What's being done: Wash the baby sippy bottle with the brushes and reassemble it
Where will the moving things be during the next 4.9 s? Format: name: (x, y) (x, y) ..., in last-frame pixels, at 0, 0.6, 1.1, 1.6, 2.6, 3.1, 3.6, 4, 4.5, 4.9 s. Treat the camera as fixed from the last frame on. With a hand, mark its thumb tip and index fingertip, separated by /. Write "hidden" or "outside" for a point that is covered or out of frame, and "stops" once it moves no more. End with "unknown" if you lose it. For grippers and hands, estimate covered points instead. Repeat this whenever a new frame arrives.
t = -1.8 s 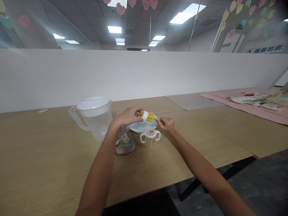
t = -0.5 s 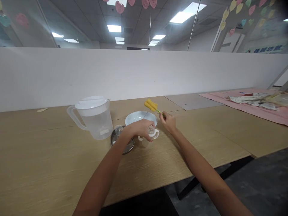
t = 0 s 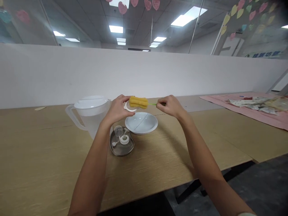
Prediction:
yellow sponge brush with green handle: (144, 103) (145, 111) (153, 120) (161, 130) stops
clear sippy bottle with white handles: (127, 106) (130, 108) (156, 131) (153, 142) stops
thin wire straw brush: (141, 122) (141, 122) hidden hidden (140, 122) hidden hidden hidden hidden (152, 100)
clear silicone nipple with weighted straw: (117, 142) (117, 142) (117, 142) hidden hidden hidden hidden (130, 108) (135, 109) (135, 104)
left hand: (135, 113)/(135, 98) (133, 112)/(142, 109) (162, 132)/(157, 111) (145, 128)/(144, 126) (124, 138)/(125, 138) (121, 134)/(124, 131) unknown
right hand: (160, 106)/(164, 110) (156, 111)/(159, 115) (165, 122)/(165, 123) unknown

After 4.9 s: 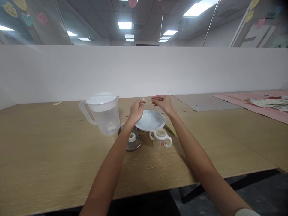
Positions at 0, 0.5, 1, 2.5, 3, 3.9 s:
thin wire straw brush: (160, 97) (158, 95) (161, 94) (161, 100) (164, 95) (158, 88)
clear silicone nipple with weighted straw: (143, 100) (141, 102) (145, 103) (147, 105) (143, 104) (150, 107)
left hand: (141, 104)/(145, 103) (145, 105)/(144, 105) (146, 108)/(147, 107) (149, 107)/(147, 110) (145, 107)/(146, 107) (150, 109)/(150, 109)
right hand: (152, 100)/(152, 99) (151, 102)/(149, 101) (156, 100)/(154, 100) (155, 104)/(154, 106) (159, 100)/(157, 101) (157, 97)/(154, 100)

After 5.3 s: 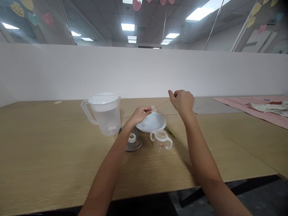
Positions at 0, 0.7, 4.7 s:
clear silicone nipple with weighted straw: (153, 109) (155, 102) (161, 130)
left hand: (152, 112)/(154, 112) (154, 106)/(155, 106) (173, 116)/(175, 105)
right hand: (170, 92)/(173, 99) (163, 90)/(165, 98) (158, 115)/(161, 117)

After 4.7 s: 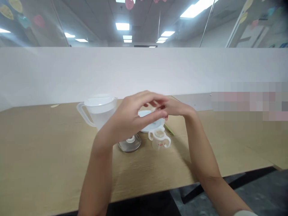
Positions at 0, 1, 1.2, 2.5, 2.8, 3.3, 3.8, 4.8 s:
clear sippy bottle with white handles: (158, 140) (158, 140) (158, 140) (158, 140) (154, 138) (152, 140) (153, 141) (151, 139)
white screw collar ring: (130, 139) (130, 139) (130, 139) (168, 108) (158, 124) (154, 131) (154, 132) (153, 129)
left hand: (168, 116)/(170, 104) (136, 134)/(139, 129) (132, 134)/(132, 132) (146, 117)/(148, 118) (157, 142)/(151, 128) (158, 142)/(148, 128) (157, 141)/(149, 128) (154, 139)/(148, 127)
right hand: (155, 115)/(158, 116) (162, 121)/(157, 119) (161, 121)/(157, 118) (161, 109)/(161, 111) (159, 120)/(157, 120) (155, 129)/(152, 124) (159, 128)/(156, 118) (153, 132)/(154, 126)

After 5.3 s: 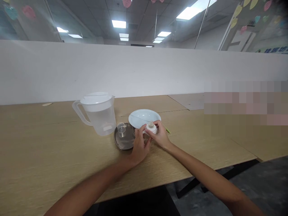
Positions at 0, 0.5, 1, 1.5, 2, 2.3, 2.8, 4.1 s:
clear dome bottle cap: (122, 129) (136, 126) (154, 123) (151, 125) stops
left hand: (151, 138)/(147, 126) (125, 128)/(127, 121) (156, 129)/(158, 119) (154, 132)/(149, 119) stops
right hand: (148, 130)/(152, 126) (147, 132)/(150, 125) (148, 132)/(153, 119) stops

